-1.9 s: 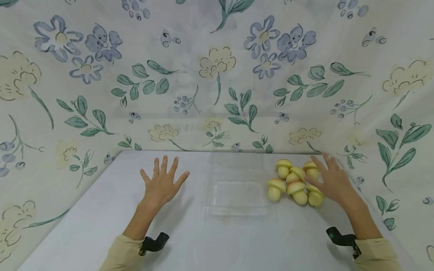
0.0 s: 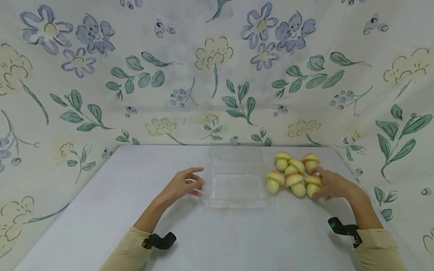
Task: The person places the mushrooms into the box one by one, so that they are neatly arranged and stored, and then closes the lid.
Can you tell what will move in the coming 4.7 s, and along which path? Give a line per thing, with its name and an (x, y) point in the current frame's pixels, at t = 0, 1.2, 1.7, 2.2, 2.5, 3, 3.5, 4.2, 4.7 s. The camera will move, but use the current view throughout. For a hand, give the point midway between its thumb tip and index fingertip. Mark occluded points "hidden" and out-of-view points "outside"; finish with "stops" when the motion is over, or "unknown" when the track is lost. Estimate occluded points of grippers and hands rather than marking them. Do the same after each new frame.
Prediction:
yellow toy mushroom: (314, 187) (314, 186) (314, 180) (312, 174) (307, 172) (297, 171) (287, 171) (276, 170) (265, 170)
right hand: (299, 185) (298, 184) (297, 179) (294, 173) (291, 171) (281, 170) (272, 172) (261, 170) (251, 169)

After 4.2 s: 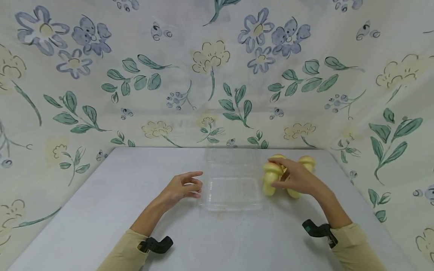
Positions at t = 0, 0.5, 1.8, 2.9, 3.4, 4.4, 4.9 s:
yellow toy mushroom: (273, 172) (262, 171) (230, 173) (213, 179) stops
right hand: (258, 172) (248, 171) (215, 172) (200, 177) (201, 177) (206, 173) (215, 172)

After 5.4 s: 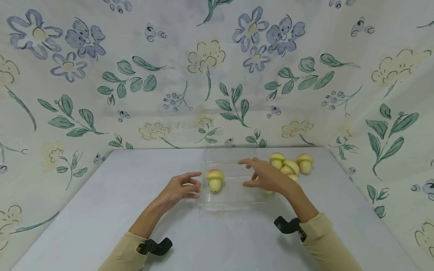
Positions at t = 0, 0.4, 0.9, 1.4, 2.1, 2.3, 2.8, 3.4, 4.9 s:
right hand: (230, 173) (244, 173) (258, 174) (271, 173) (277, 178) stops

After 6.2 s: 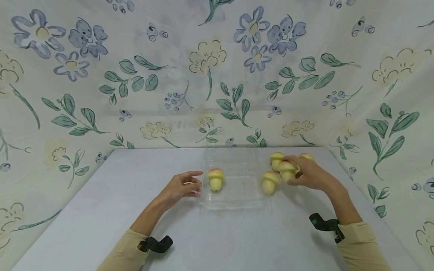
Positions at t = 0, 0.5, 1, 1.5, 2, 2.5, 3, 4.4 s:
yellow toy mushroom: (288, 171) (282, 168) (275, 170) (270, 171) (261, 172) (253, 172) (245, 173) (233, 178)
right hand: (272, 171) (268, 168) (260, 170) (256, 171) (246, 171) (239, 172) (230, 172) (219, 175)

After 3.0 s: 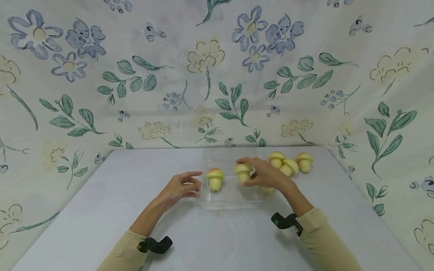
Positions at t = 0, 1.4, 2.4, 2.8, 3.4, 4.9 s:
yellow toy mushroom: (243, 173) (232, 177) stops
right hand: (229, 172) (218, 175) (222, 175) (225, 174) (232, 170) (254, 170)

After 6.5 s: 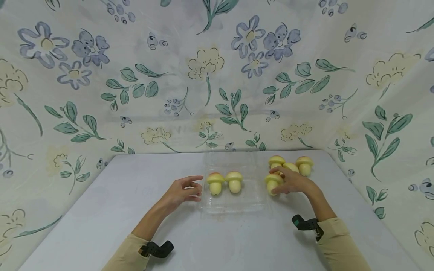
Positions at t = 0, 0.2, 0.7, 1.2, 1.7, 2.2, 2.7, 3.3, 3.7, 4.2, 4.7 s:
yellow toy mushroom: (273, 184) (273, 184) (273, 184) (274, 183) (275, 177) (274, 173) (271, 173) (266, 172) (262, 173) (255, 174) (250, 177)
right hand: (259, 181) (259, 181) (259, 182) (259, 180) (260, 174) (259, 171) (257, 171) (252, 171) (248, 171) (241, 173) (236, 175)

